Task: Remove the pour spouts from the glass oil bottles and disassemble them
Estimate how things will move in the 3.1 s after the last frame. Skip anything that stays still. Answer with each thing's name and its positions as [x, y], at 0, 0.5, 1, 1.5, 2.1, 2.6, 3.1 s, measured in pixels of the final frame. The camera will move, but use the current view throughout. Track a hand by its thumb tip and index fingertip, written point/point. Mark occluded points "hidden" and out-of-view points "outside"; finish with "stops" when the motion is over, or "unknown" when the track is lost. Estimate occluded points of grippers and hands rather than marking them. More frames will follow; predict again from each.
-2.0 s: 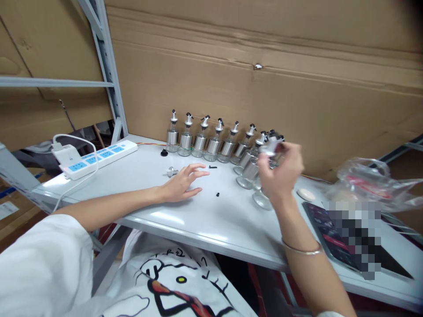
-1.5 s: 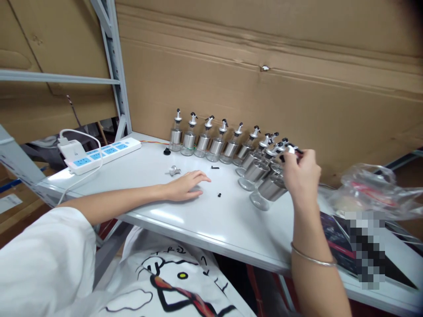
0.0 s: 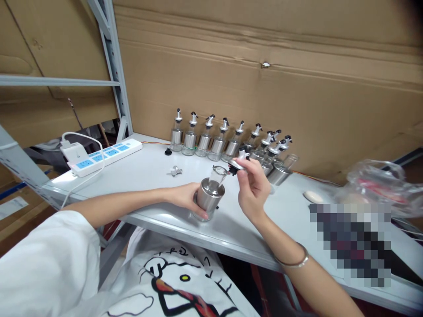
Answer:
glass oil bottle with steel sleeve: [209, 195] [208, 195] [209, 196] [208, 196] [220, 191] [268, 178] [266, 184]
assembled silver and black pour spout: [238, 162] [225, 163] [224, 162] [221, 168] [247, 163] [306, 151] [288, 154]
left hand: [208, 221]/[216, 202] [209, 218]/[217, 199] [210, 219]/[217, 199] [210, 219]/[218, 199] [209, 222]/[219, 191] [208, 213]/[217, 195] [207, 213]/[214, 207]
right hand: [239, 171]/[242, 158] [215, 188]/[226, 159] [217, 184]/[223, 164] [218, 183]/[217, 176] [244, 175]/[266, 164] [301, 150]/[311, 146] [284, 149]/[295, 156]

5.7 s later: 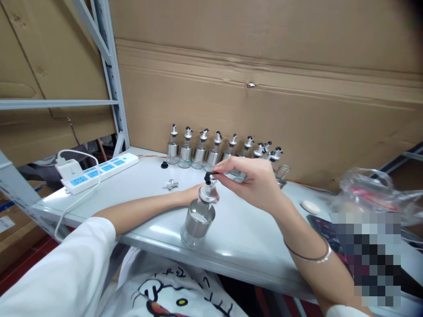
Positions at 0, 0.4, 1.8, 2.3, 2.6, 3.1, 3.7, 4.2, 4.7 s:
glass oil bottle with steel sleeve: [199, 219] [199, 219] [198, 227] stops
right hand: [216, 173]/[220, 179] [219, 175]/[219, 181] [211, 187]/[224, 199] [212, 187]/[221, 201] [211, 189]/[216, 199] [221, 186]/[219, 199] [225, 184]/[220, 195] [206, 195]/[225, 202] [211, 188]/[228, 205]

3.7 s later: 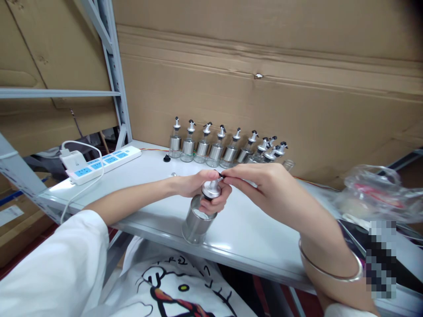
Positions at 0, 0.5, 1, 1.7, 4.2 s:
glass oil bottle with steel sleeve: [199, 218] [199, 219] [199, 219] [238, 215] [272, 189]
assembled silver and black pour spout: [212, 188] [210, 188] [210, 188] [267, 185] [290, 167]
right hand: [229, 176]/[223, 187] [209, 186]/[228, 194] [214, 180]/[232, 197] [268, 176]/[268, 181] unknown

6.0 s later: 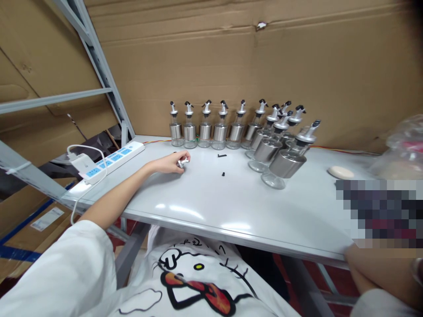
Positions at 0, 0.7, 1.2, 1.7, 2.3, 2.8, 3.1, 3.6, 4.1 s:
silver spout body: [183, 162] [196, 168] [200, 170] [207, 184] [205, 182] [207, 177] stops
small black spout cap: [223, 174] [223, 174] [223, 174] hidden hidden [211, 173] [209, 173] stops
left hand: [183, 171]/[187, 163] [198, 172]/[204, 166] [207, 185]/[208, 183] [207, 194]/[211, 189] [203, 190]/[209, 186] [203, 190]/[208, 189] stops

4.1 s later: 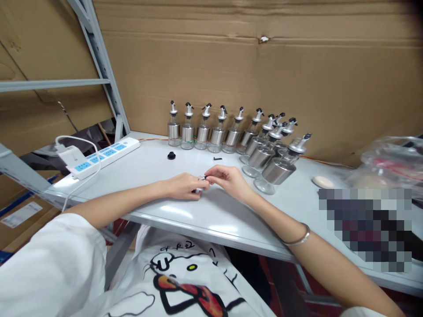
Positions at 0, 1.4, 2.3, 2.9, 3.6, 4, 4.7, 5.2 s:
silver spout body: [202, 180] [202, 182] [205, 181] [205, 182] [208, 174] [205, 175] stops
black rubber stopper: [172, 155] [172, 155] [172, 155] [175, 159] [193, 170] [198, 175] stops
left hand: [197, 193]/[202, 193] [197, 194]/[202, 193] [172, 153]/[174, 151] [175, 159]/[176, 156] [188, 174]/[191, 169] [194, 178]/[198, 173] [199, 178]/[198, 172] [203, 181]/[199, 175]
right hand: [207, 179]/[205, 177] [211, 180]/[205, 181] [214, 176]/[208, 175] [207, 180]/[209, 179] [213, 178]/[216, 184] [209, 179]/[210, 181] [209, 177]/[209, 178] [207, 180]/[208, 182]

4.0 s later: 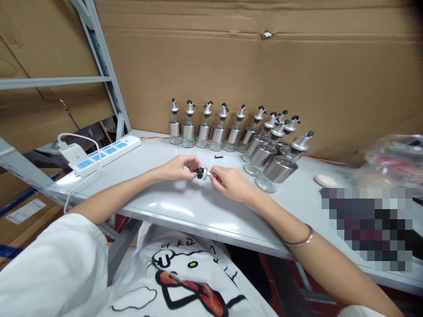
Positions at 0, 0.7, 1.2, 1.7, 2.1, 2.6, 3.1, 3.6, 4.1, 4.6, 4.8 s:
silver spout body: [206, 173] [207, 172] [206, 174] [205, 178] [206, 175] [209, 164] [212, 170] [205, 177] [206, 178] hidden hidden
black rubber stopper: [199, 173] [202, 171] [202, 173] [201, 177] [201, 174] [204, 165] [207, 172] [205, 181] stops
left hand: [196, 176]/[199, 171] [201, 177]/[199, 170] [204, 179]/[200, 173] [205, 181]/[202, 177] [206, 178]/[198, 173] [202, 167]/[205, 165] [206, 173]/[202, 167] [207, 182]/[215, 180] [206, 186]/[213, 182] stops
right hand: [210, 177]/[211, 179] [210, 175]/[210, 176] [208, 178]/[209, 180] [207, 179]/[209, 183] [207, 177]/[208, 184] [207, 174]/[208, 165] [209, 175]/[205, 170] [206, 183]/[205, 181] [207, 186]/[200, 181] stops

